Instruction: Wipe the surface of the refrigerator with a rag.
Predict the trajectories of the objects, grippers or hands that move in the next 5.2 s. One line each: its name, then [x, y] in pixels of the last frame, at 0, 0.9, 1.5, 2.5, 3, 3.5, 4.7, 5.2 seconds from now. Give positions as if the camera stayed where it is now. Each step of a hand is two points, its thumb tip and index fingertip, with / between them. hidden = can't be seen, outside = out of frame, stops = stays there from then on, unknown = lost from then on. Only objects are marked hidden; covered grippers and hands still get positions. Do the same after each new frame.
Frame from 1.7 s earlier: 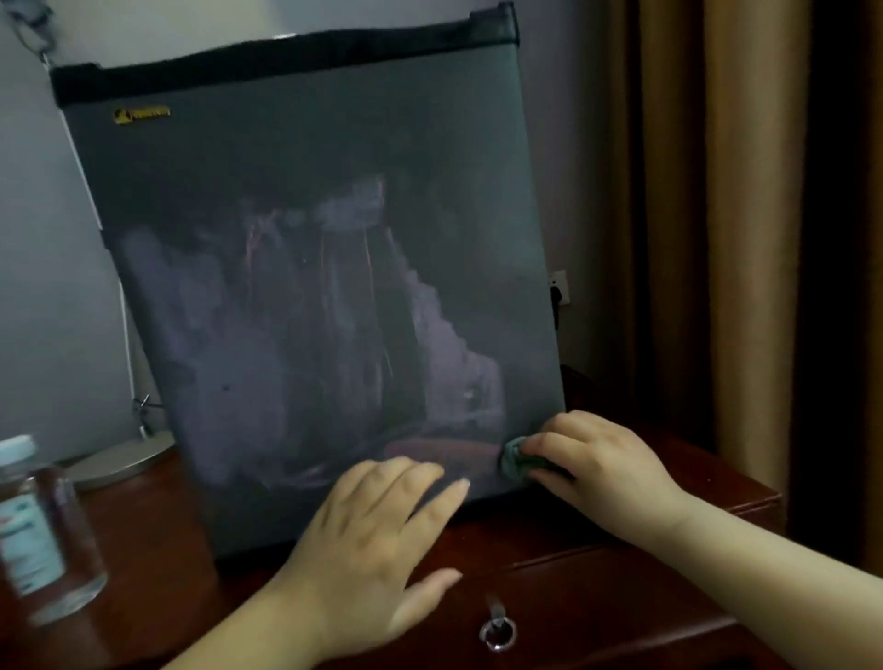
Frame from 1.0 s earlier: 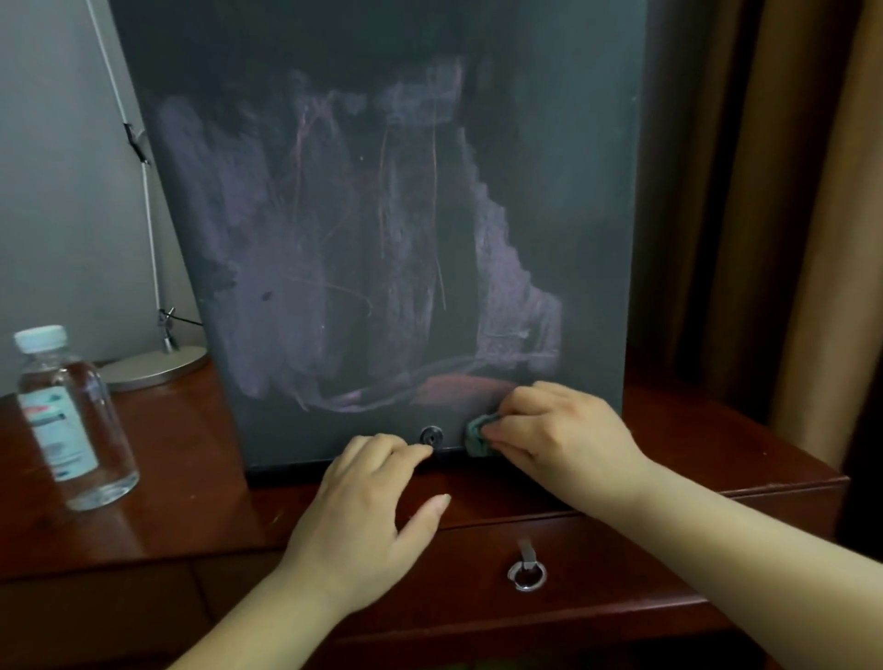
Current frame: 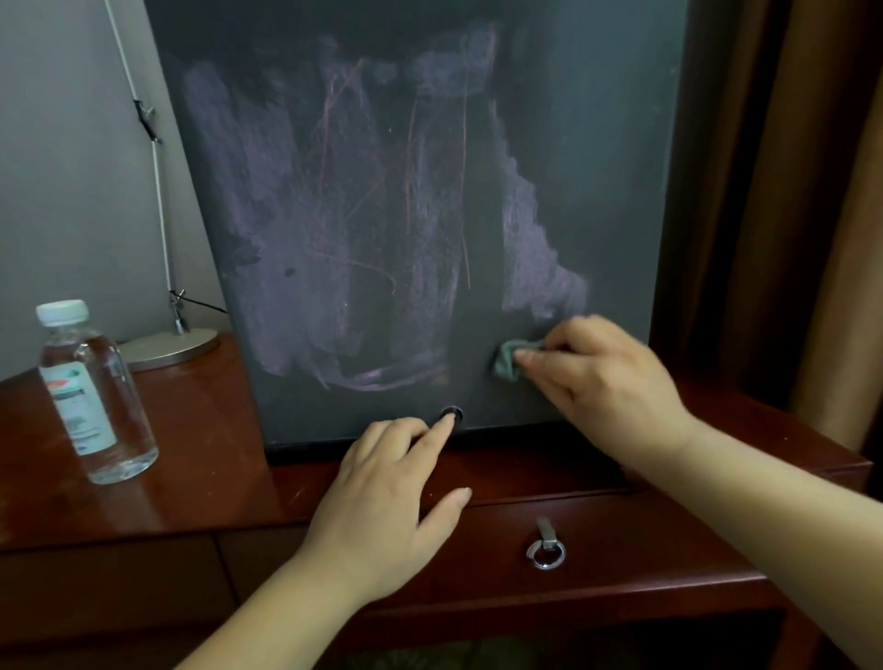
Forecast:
green rag: [512, 359] [546, 298] [492, 375] [545, 357] [518, 422] [376, 328] [241, 342] [273, 432]
left hand: [467, 486]/[448, 405] [463, 481]/[444, 396] [463, 484]/[442, 399] [459, 483]/[437, 393] [454, 482]/[440, 402] [333, 466]/[326, 432] [284, 418]/[261, 393] [268, 457]/[260, 392]
right hand: [529, 359]/[528, 351] [559, 304]/[560, 291] [519, 377]/[506, 357] [571, 361]/[557, 343] [534, 424]/[520, 417] [399, 329]/[389, 318] [271, 344]/[254, 326] [290, 424]/[282, 421]

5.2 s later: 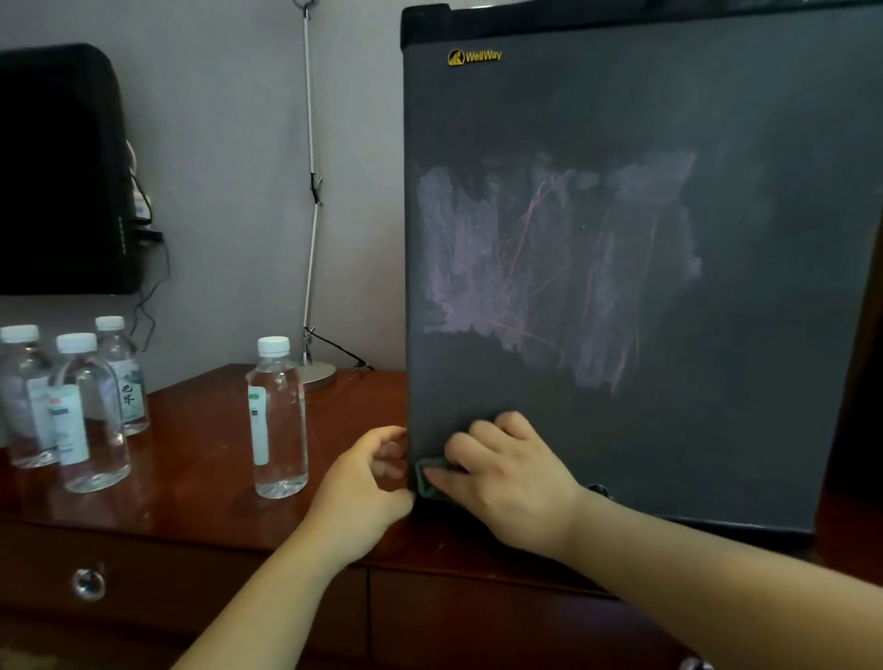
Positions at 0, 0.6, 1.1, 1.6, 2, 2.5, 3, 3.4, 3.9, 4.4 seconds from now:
green rag: [428, 478] [409, 434] [464, 269] [408, 312] [410, 271] [410, 240] [408, 347] [419, 350] [481, 259] [550, 259]
left hand: [411, 501]/[415, 437] [382, 499]/[410, 431] [442, 393]/[415, 313] [443, 390]/[430, 333] [441, 381]/[419, 318] [441, 390]/[422, 324] [457, 390]/[435, 346] [438, 406]/[433, 349] [462, 390]/[415, 274] [484, 370]/[397, 237]
right hand: [445, 474]/[434, 468] [434, 435]/[418, 418] [485, 279]/[480, 254] [433, 318]/[414, 293] [432, 293]/[424, 240] [434, 255]/[417, 213] [434, 347]/[403, 311] [443, 354]/[416, 315] [511, 267]/[491, 230] [579, 265]/[559, 215]

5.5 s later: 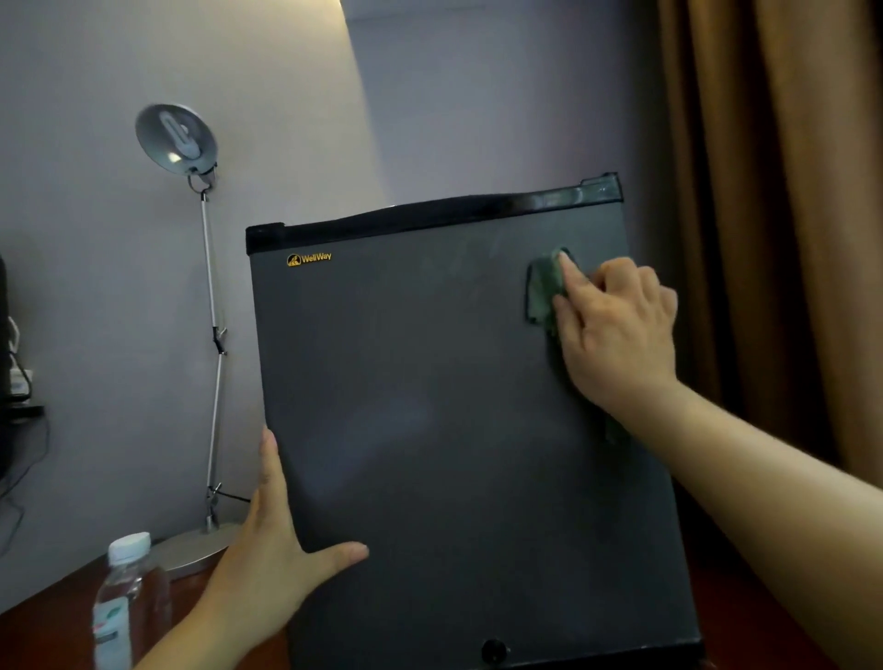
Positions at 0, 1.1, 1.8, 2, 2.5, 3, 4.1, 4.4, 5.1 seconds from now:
green rag: [546, 293] [446, 309] [285, 315] [248, 422] [440, 643] outside [588, 269] [610, 242] [630, 284]
left hand: [370, 537]/[239, 428] [397, 394]/[289, 280] [302, 446]/[221, 313] [239, 474]/[203, 353] [348, 533]/[333, 439] [329, 541]/[325, 450] [543, 241]/[510, 186] [536, 246]/[501, 212] [619, 163]/[604, 194]
right hand: [564, 294]/[572, 252] [467, 313]/[460, 274] [310, 325]/[291, 289] [275, 436]/[261, 410] [469, 644]/[426, 629] outside/[379, 665] [596, 277]/[608, 251] [624, 230]/[616, 240] [642, 267]/[624, 298]

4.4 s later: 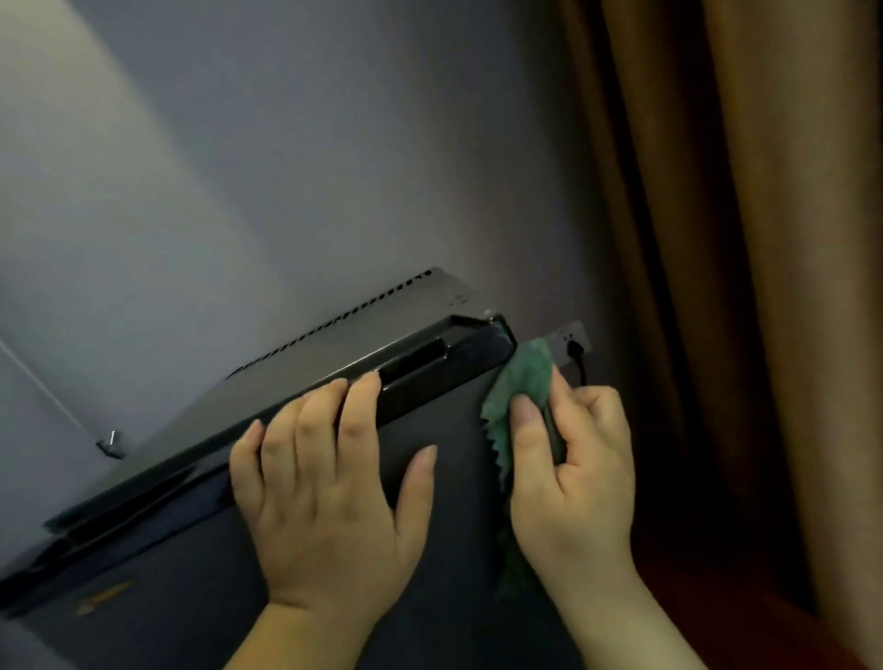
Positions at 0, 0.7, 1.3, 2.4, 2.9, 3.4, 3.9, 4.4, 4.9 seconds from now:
green rag: [513, 401] [551, 459] [545, 448] [592, 589] [576, 547] [558, 533] outside [651, 637] [627, 610]
left hand: [415, 446]/[352, 383] [496, 296]/[490, 275] [502, 299]/[488, 276] [502, 297]/[487, 283] [502, 296]/[488, 281] [501, 298]/[487, 286] stops
right hand: [528, 402]/[521, 372] [562, 443]/[547, 460] [570, 431]/[535, 439] [596, 546]/[587, 541] [573, 514]/[583, 502] [564, 502]/[577, 459] [680, 667]/outside [664, 620]/[659, 612] [649, 583]/[609, 560]

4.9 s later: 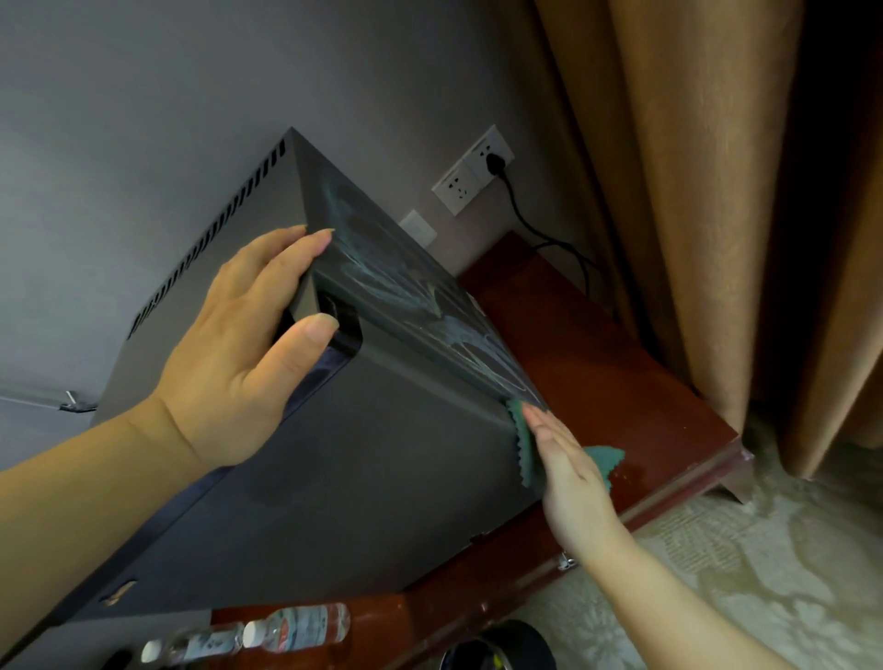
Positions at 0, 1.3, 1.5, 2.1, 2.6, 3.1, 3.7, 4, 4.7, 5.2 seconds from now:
green rag: [531, 445] [494, 445] [524, 473] [445, 442] [385, 284] [356, 279] [348, 275] [400, 311] [443, 338] [448, 341]
left hand: [318, 301]/[321, 237] [311, 306]/[322, 229] [312, 308]/[324, 228] [302, 294]/[314, 225] [279, 269]/[296, 212] [286, 229]/[295, 200] [281, 233]/[298, 200] [285, 232]/[301, 197] stops
right hand: [544, 428]/[520, 406] [501, 437]/[518, 402] [460, 436]/[497, 372] [385, 454]/[401, 372] [413, 286]/[379, 228] [381, 292]/[349, 251] [358, 267]/[333, 248] [391, 277]/[370, 274] [433, 304]/[415, 299] [444, 307]/[428, 315]

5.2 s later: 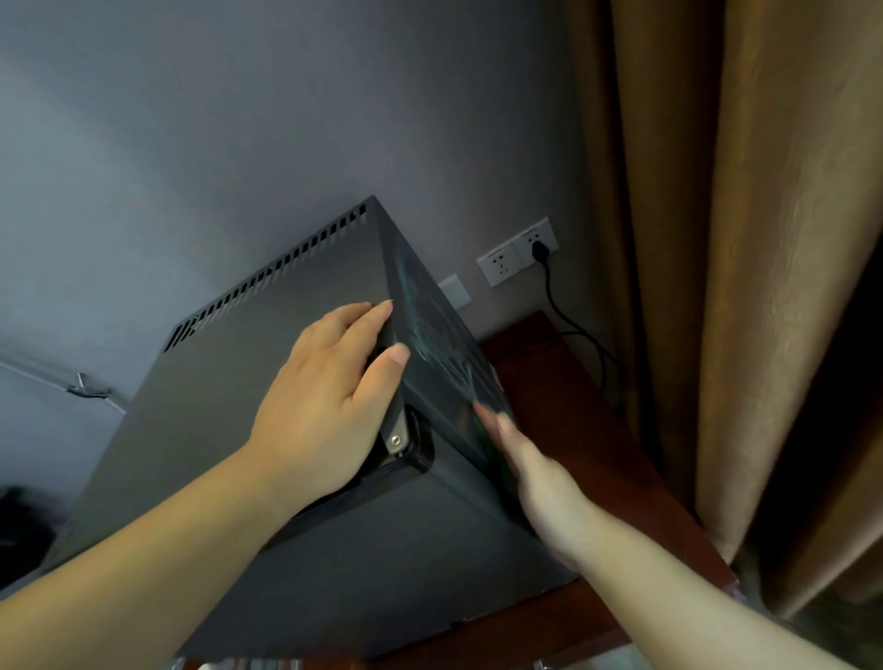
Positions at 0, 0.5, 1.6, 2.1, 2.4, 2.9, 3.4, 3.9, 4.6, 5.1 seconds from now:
green rag: [488, 442] [504, 464] [532, 480] [544, 487] [510, 438] [509, 435] [482, 407] [435, 374] [426, 342] [417, 287]
left hand: [391, 342]/[390, 294] [394, 342]/[391, 294] [393, 342]/[390, 294] [393, 340]/[389, 295] [393, 339]/[389, 295] [394, 338]/[389, 295] [394, 336]/[390, 293] [372, 334]/[372, 288] [391, 322]/[380, 277] [351, 254]/[362, 251]
right hand: [496, 417]/[469, 405] [510, 438]/[488, 425] [536, 440]/[513, 452] [537, 440]/[518, 463] [519, 402]/[496, 416] [502, 387]/[485, 403] [475, 358]/[444, 371] [435, 315]/[400, 318] [412, 300]/[393, 301] [403, 244]/[390, 248]

